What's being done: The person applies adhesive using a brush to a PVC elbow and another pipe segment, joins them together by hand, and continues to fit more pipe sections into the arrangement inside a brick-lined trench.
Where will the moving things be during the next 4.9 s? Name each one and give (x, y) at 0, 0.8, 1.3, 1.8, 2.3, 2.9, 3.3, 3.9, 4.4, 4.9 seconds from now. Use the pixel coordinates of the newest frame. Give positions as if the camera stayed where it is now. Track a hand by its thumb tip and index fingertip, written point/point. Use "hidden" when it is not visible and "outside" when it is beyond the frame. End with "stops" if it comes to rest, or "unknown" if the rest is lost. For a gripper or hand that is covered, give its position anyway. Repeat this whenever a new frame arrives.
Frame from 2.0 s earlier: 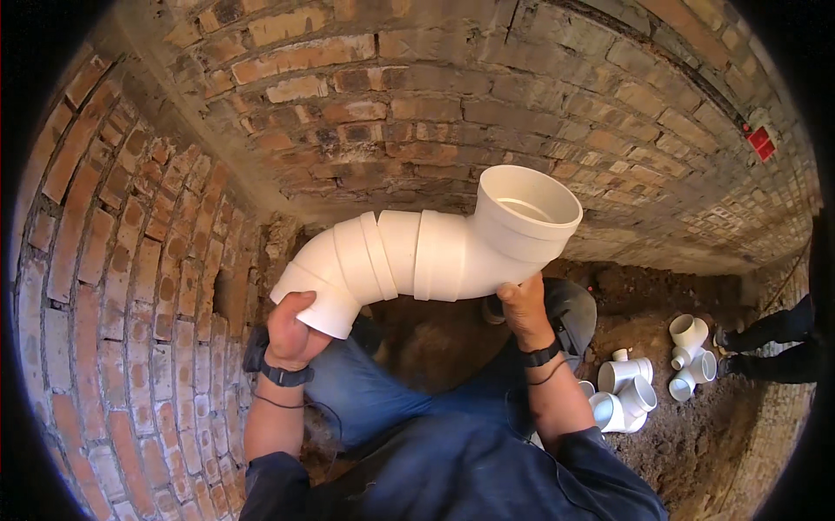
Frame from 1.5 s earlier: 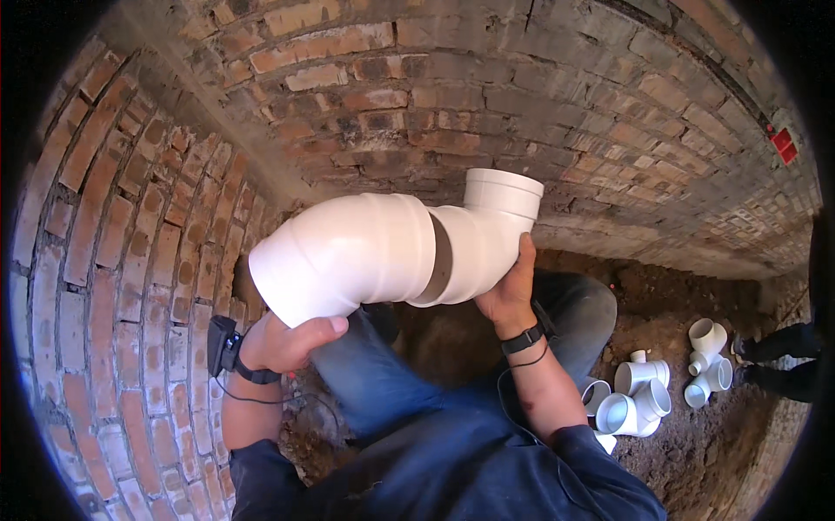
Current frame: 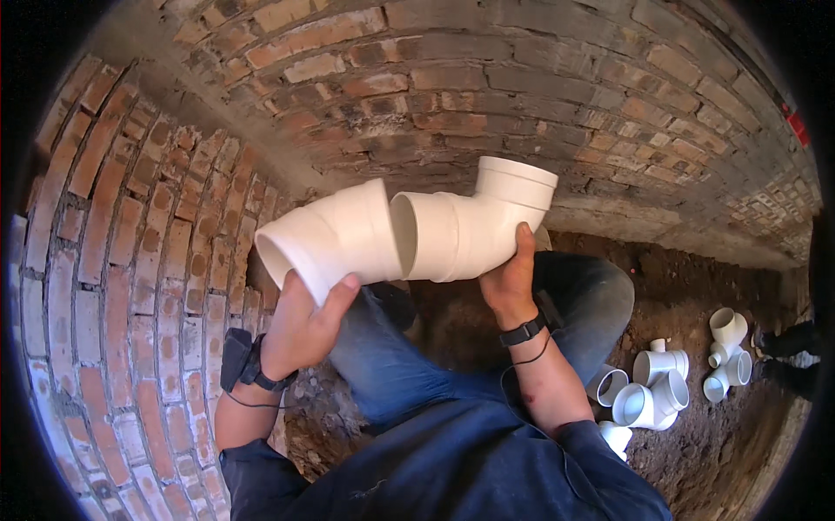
short white 45-degree PVC elbow: (333, 241) (353, 230) (334, 228) (332, 239) (334, 239) (347, 254) (353, 251) (352, 234) (350, 225) (344, 225)
white 90-degree PVC elbow with pipe stub: (483, 227) (460, 226) (436, 232) (425, 231) (420, 246) (416, 258) (409, 257) (400, 240) (383, 216) (375, 219)
left hand: (352, 274)/(353, 261) (383, 254)/(391, 243) (365, 224)/(354, 226) (324, 272)/(290, 185) (326, 253)/(296, 180) (343, 273)/(324, 227) (354, 271)/(337, 229) (351, 253)/(335, 214) (351, 240)/(332, 207) (349, 241)/(324, 208)
right hand: (529, 219)/(495, 202) (493, 214)/(460, 206) (460, 221)/(428, 218) (455, 218)/(420, 215) unknown

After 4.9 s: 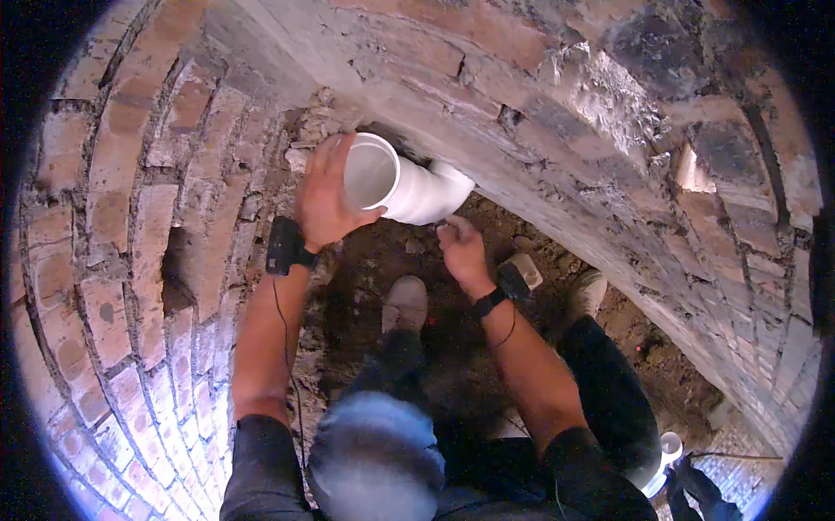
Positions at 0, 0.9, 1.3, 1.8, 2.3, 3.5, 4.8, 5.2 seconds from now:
short white 45-degree PVC elbow: (378, 176) (398, 164) (378, 159) (373, 166) (378, 169) (375, 168) (398, 271) (391, 269)
white 90-degree PVC elbow with pipe stub: (440, 191) (439, 179) (424, 183) (417, 178) (431, 186) (450, 187) (474, 213) (479, 219)
left hand: (378, 204)/(353, 130) (408, 206)/(367, 130) (392, 197)/(339, 138) (387, 202)/(338, 152) (389, 203)/(341, 157) (389, 201)/(332, 157) (411, 294)/(402, 282) (405, 281)/(395, 273)
right hand: (439, 226)/(443, 218) (414, 172)/(422, 161) (403, 167)/(413, 151) (400, 171)/(407, 148) (422, 242)/(429, 225) (435, 256)/(437, 247) (465, 284)/(468, 269) (548, 296)/(564, 281)

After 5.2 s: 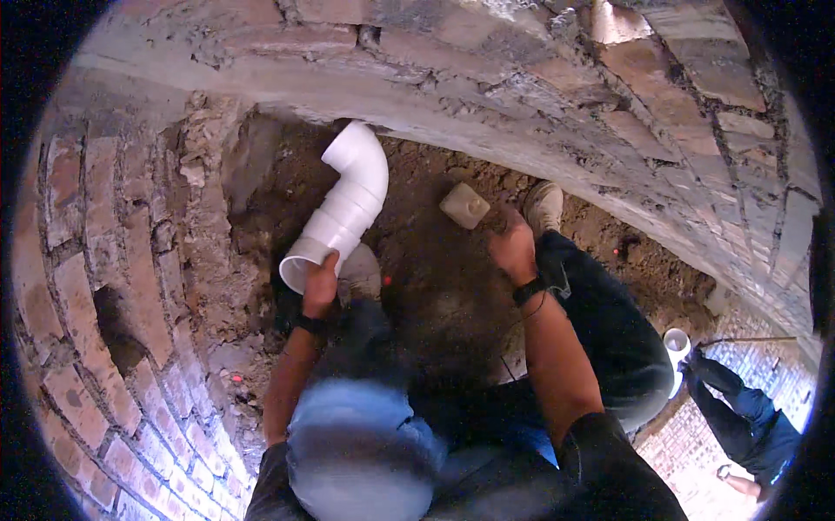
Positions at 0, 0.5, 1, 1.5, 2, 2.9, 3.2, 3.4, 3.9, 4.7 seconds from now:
short white 45-degree PVC elbow: (317, 251) (306, 277) (310, 285) (305, 286) (299, 278) (292, 288) (344, 247) (376, 239) (379, 235) (389, 206)
white 90-degree PVC elbow with pipe stub: (361, 169) (361, 195) (348, 202) (367, 197) (373, 206) (355, 198) stops
left hand: (334, 259)/(323, 253) (330, 290)/(329, 279) (331, 298)/(330, 290) (319, 302)/(312, 295) (291, 299)/(287, 287) (282, 306)/(279, 296) (319, 259)/(326, 255) (334, 244)/(342, 234) (354, 236)/(359, 233) (374, 213)/(374, 208)
right hand: (485, 224)/(498, 203) (392, 237)/(415, 222) (378, 209)/(395, 198) (387, 201)/(399, 194) (397, 200)/(380, 205) (388, 233)/(396, 226) (472, 205)/(489, 187) (475, 207)/(476, 193) (485, 206)/(490, 208) (515, 197)/(508, 195)

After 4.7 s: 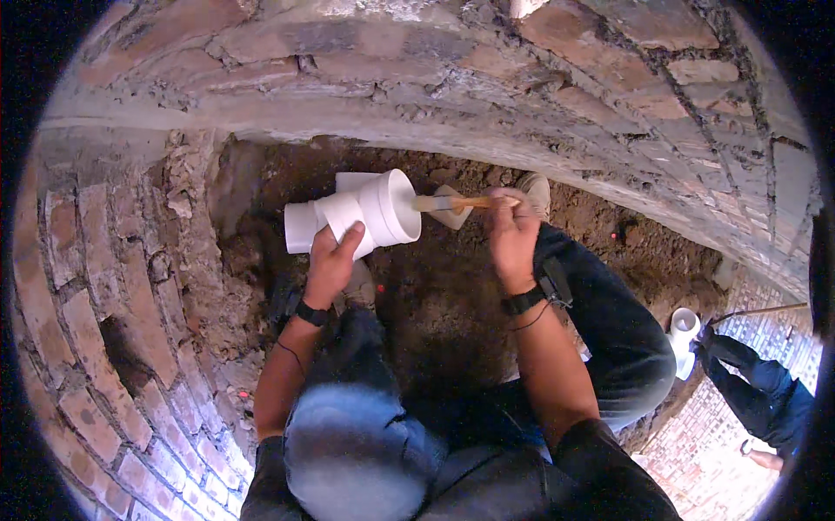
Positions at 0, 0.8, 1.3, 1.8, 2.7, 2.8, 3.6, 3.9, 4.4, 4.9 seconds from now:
short white 45-degree PVC elbow: (369, 215) (344, 229) (342, 225) (337, 228) (331, 219) (322, 221) (323, 220) (307, 239) (362, 263) (407, 267)
wooden-handled brush: (462, 202) (415, 189) (411, 198) (411, 204) (411, 221) (408, 227) (412, 189) (405, 231) (486, 199) (561, 217)
left hand: (354, 223)/(356, 218) (331, 232)/(336, 224) (325, 234)/(329, 226) (328, 244)/(331, 236) (315, 242)/(319, 233) (309, 243)/(311, 233) (314, 245)/(318, 237) (317, 254)/(317, 244) (337, 265)/(343, 255) (390, 271)/(394, 266)
right hand: (493, 191)/(487, 190) (441, 184)/(439, 181) (450, 179)/(438, 185) (448, 183)/(444, 186) (428, 210)/(425, 206) (434, 207)/(428, 206) (454, 181)/(443, 183) (457, 197)/(447, 202) (560, 187)/(553, 195) (626, 224)/(618, 225)

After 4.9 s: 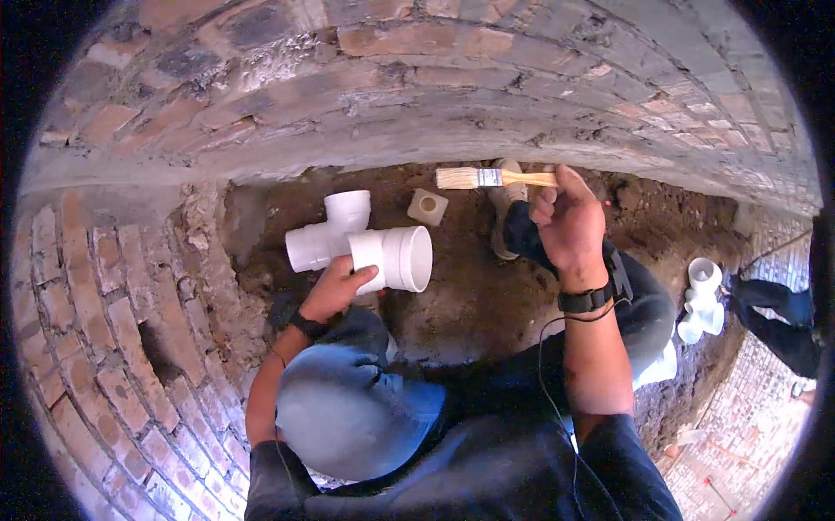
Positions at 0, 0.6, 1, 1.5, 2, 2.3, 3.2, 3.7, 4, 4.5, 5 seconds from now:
short white 45-degree PVC elbow: (389, 259) (327, 279) (378, 228) (496, 220) (448, 169) (468, 171) (479, 188) stops
white 90-degree PVC elbow with pipe stub: (329, 232) (329, 232) (329, 232) (329, 232) (329, 232) (329, 232) (329, 232) (341, 233) (360, 218) (342, 213) (324, 255)
wooden-handled brush: (496, 178) (478, 174) (606, 178) (627, 179) (617, 178) (611, 179) (490, 196) (469, 210) (491, 208) (500, 195) (428, 206)
left hand: (375, 265)/(381, 263) (308, 290)/(310, 279) (349, 210)/(368, 198) (504, 205)/(479, 188) (465, 176)/(458, 166) (468, 194)/(469, 174) (310, 275)/(280, 276) (337, 219)/(333, 198) (348, 213)/(340, 188) (313, 223)/(305, 212) (299, 262)/(298, 257)
right hand: (562, 167)/(554, 170) (548, 159)/(538, 164) (675, 192)/(665, 202) (680, 189)/(674, 193) (684, 188)/(675, 186) (677, 188)/(666, 182) (532, 172)/(529, 178) (519, 188)/(507, 190) (532, 191)/(522, 197) (543, 183)/(534, 184) (436, 199)/(439, 196)

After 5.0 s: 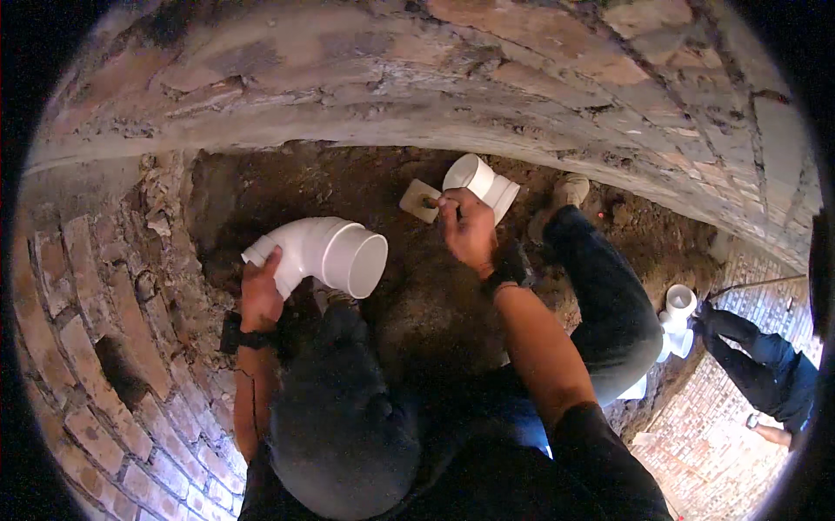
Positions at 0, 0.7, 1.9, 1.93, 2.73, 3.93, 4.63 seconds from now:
white 90-degree PVC elbow with pipe stub: (313, 253) (324, 232) (298, 214) (299, 214) (296, 221) (301, 222) (286, 217)
wooden-handled brush: (436, 203) (450, 202) (403, 194) (399, 198) (415, 194) (422, 211) (446, 213)
left hand: (278, 251)/(276, 242) (300, 241)/(296, 229) (296, 228)/(288, 221) (294, 227)/(287, 221) (287, 242)/(276, 230) (267, 238)/(265, 223) (278, 235)/(269, 229)
right hand: (447, 197)/(449, 194) (482, 190)/(478, 193) (455, 197)/(450, 200) (452, 201)/(447, 204) (476, 177)/(466, 180) (466, 199)/(456, 204) (479, 205)/(476, 208)

